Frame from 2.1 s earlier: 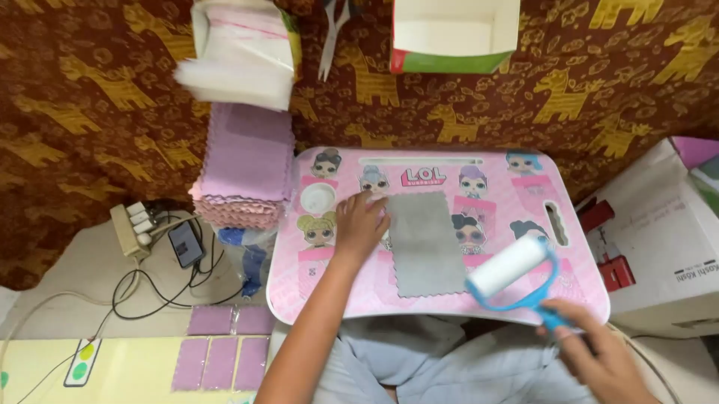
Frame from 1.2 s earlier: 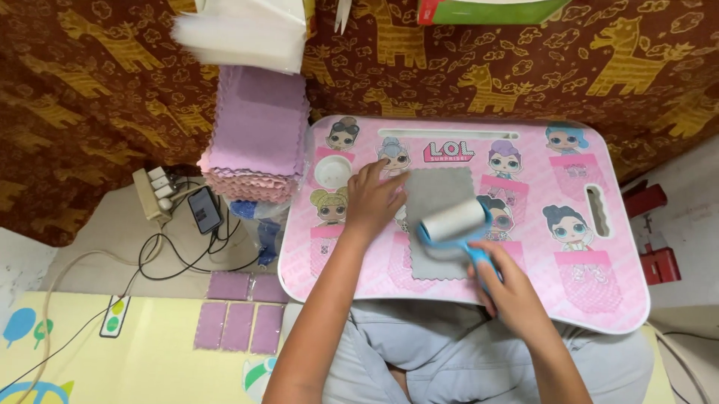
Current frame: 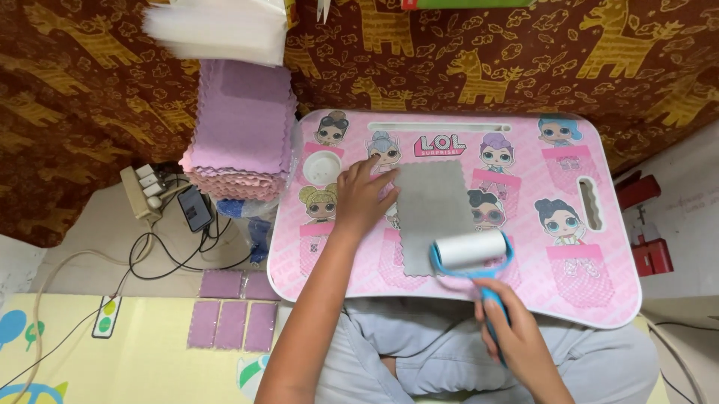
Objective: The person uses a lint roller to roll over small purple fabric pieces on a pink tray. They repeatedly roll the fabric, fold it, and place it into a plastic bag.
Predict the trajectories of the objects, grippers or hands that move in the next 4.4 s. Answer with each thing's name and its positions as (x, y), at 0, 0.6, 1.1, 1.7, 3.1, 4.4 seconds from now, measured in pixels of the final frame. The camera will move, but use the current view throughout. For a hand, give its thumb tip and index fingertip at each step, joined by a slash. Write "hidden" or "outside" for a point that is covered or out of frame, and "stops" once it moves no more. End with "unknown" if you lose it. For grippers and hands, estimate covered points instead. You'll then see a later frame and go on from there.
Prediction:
blue lint roller: (474, 264) (424, 226) (473, 289) (422, 168) (477, 268) (451, 238)
left hand: (397, 188)/(397, 171) (394, 187)/(395, 173) (397, 190)/(396, 173) (370, 172)/(377, 155) (398, 190)/(396, 172) (397, 189)/(395, 168)
right hand: (488, 303)/(475, 283) (452, 247)/(433, 244) (494, 332)/(477, 314) (432, 184)/(419, 178) (497, 310)/(480, 290) (469, 267)/(454, 259)

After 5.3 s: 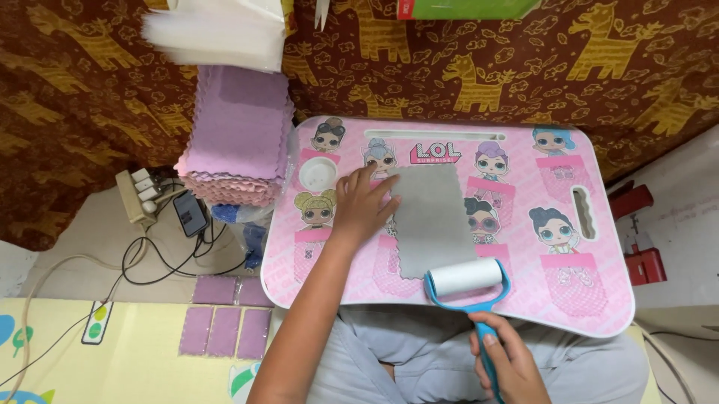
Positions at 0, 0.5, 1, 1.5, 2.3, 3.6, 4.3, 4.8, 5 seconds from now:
blue lint roller: (470, 292) (444, 166) (476, 284) (418, 183) (484, 275) (423, 192) (462, 269) (437, 181) (435, 160)
left hand: (397, 197)/(397, 178) (396, 199)/(397, 178) (395, 200)/(397, 178) (368, 178)/(362, 150) (392, 196)/(390, 177) (374, 181)/(377, 159) (392, 196)/(393, 178) stops
right hand: (485, 335)/(470, 317) (450, 185)/(439, 174) (494, 327)/(476, 310) (436, 199)/(420, 193) (521, 302)/(506, 302) (434, 211)/(424, 207) (480, 307)/(467, 296) (441, 198)/(431, 191) (440, 174)/(430, 168)

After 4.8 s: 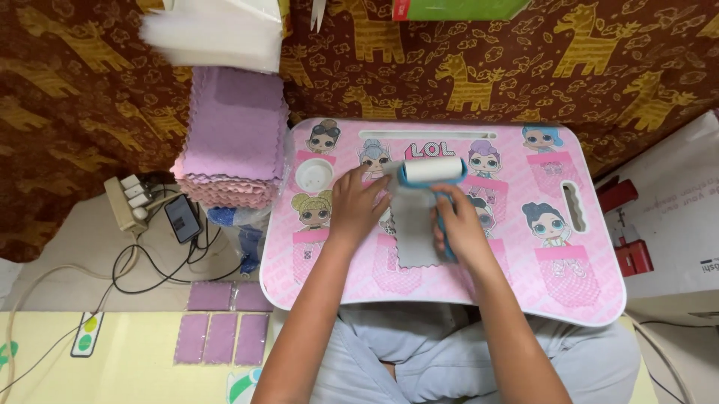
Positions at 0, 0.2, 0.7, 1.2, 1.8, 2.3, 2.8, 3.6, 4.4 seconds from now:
blue lint roller: (435, 180) (431, 160) (462, 276) (421, 193) (458, 254) (435, 245) (457, 258) (404, 160) (448, 221)
left hand: (387, 196)/(389, 179) (388, 194)/(389, 179) (387, 195)/(389, 180) (378, 187)/(378, 164) (387, 195)/(385, 178) (387, 195)/(384, 177) (388, 197)/(384, 176) (360, 185)/(365, 160) (390, 198)/(387, 179)
right hand: (439, 196)/(429, 190) (437, 173)/(427, 167) (480, 315)/(464, 303) (437, 209)/(425, 205) (484, 280)/(465, 275) (468, 252)/(458, 261) (490, 274)/(480, 284) (415, 173)/(404, 170) (456, 246)/(441, 239)

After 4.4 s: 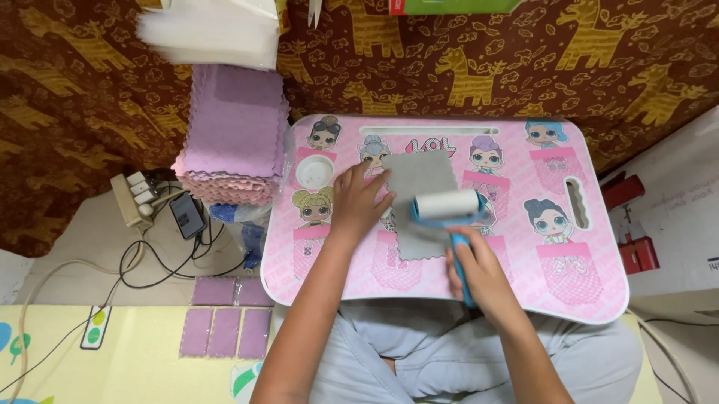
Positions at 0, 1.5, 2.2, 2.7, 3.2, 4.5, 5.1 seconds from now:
blue lint roller: (451, 217) outside outside outside outside hidden hidden
purple and grey scalloped cloth: (425, 204) (425, 204) (425, 204) (434, 202) (433, 202) (440, 219) (435, 226)
left hand: (391, 193)/(388, 174) (396, 191)/(392, 170) (393, 193)/(391, 173) (388, 168)/(388, 152) (384, 158)/(383, 158) (398, 216)/(393, 216) (397, 248)/(396, 249)
right hand: (457, 242)/(443, 234) (570, 41)/outside (423, 188)/(405, 193) (465, 172)/(462, 164) (454, 147)/(448, 146) (486, 212)/(482, 207) (480, 245)/(478, 242)

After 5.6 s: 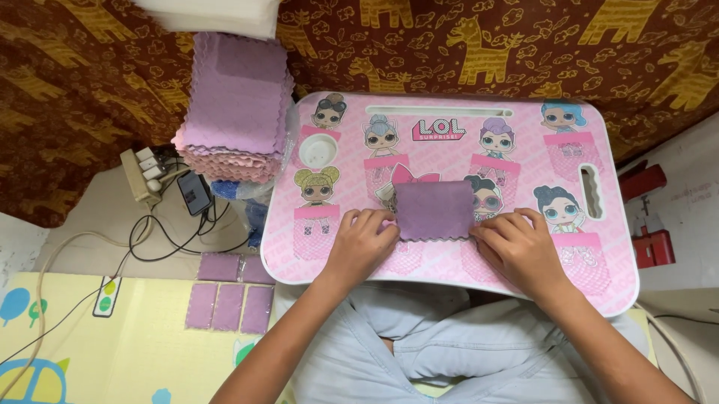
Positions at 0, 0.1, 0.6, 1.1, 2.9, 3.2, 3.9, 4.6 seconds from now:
blue lint roller: hidden hidden hidden hidden hidden (643, 6) (464, 216) (473, 231)
left hand: (393, 233)/(392, 234) (392, 233)/(391, 233) (392, 235)/(392, 230) (396, 239)/(402, 237) (420, 243)/(412, 184) stops

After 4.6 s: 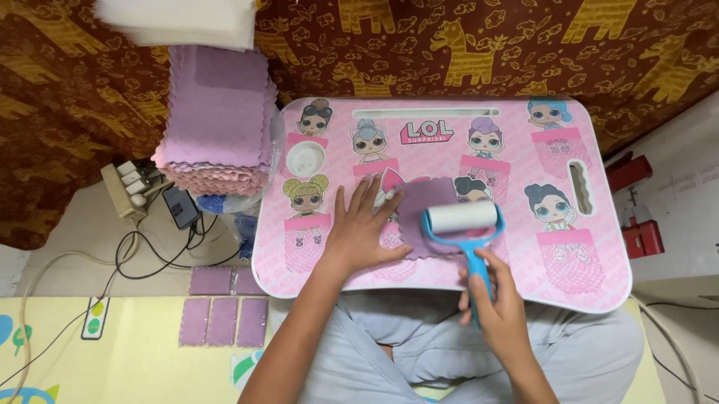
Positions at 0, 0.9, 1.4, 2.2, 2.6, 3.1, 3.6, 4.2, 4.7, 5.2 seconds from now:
blue lint roller: (465, 232) (452, 220) (445, 211) (453, 192) (479, 257) (434, 218) (475, 257) (428, 185) (471, 263) (455, 194)
left hand: (409, 250)/(401, 192) (409, 252)/(393, 182) (410, 255)/(397, 188) (407, 251)/(401, 193) (409, 250)/(404, 194) (392, 221)/(393, 188) (407, 245)/(399, 195) (409, 247)/(382, 173) (407, 246)/(402, 197) (406, 247)/(401, 197)
right hand: (474, 278)/(476, 251) (481, 256)/(472, 234) (476, 238)/(466, 217) (460, 227)/(455, 206) (499, 304)/(494, 276) (487, 255)/(471, 239) (508, 299)/(495, 274) (445, 216)/(438, 193) (484, 318)/(482, 285) (459, 233)/(453, 211)

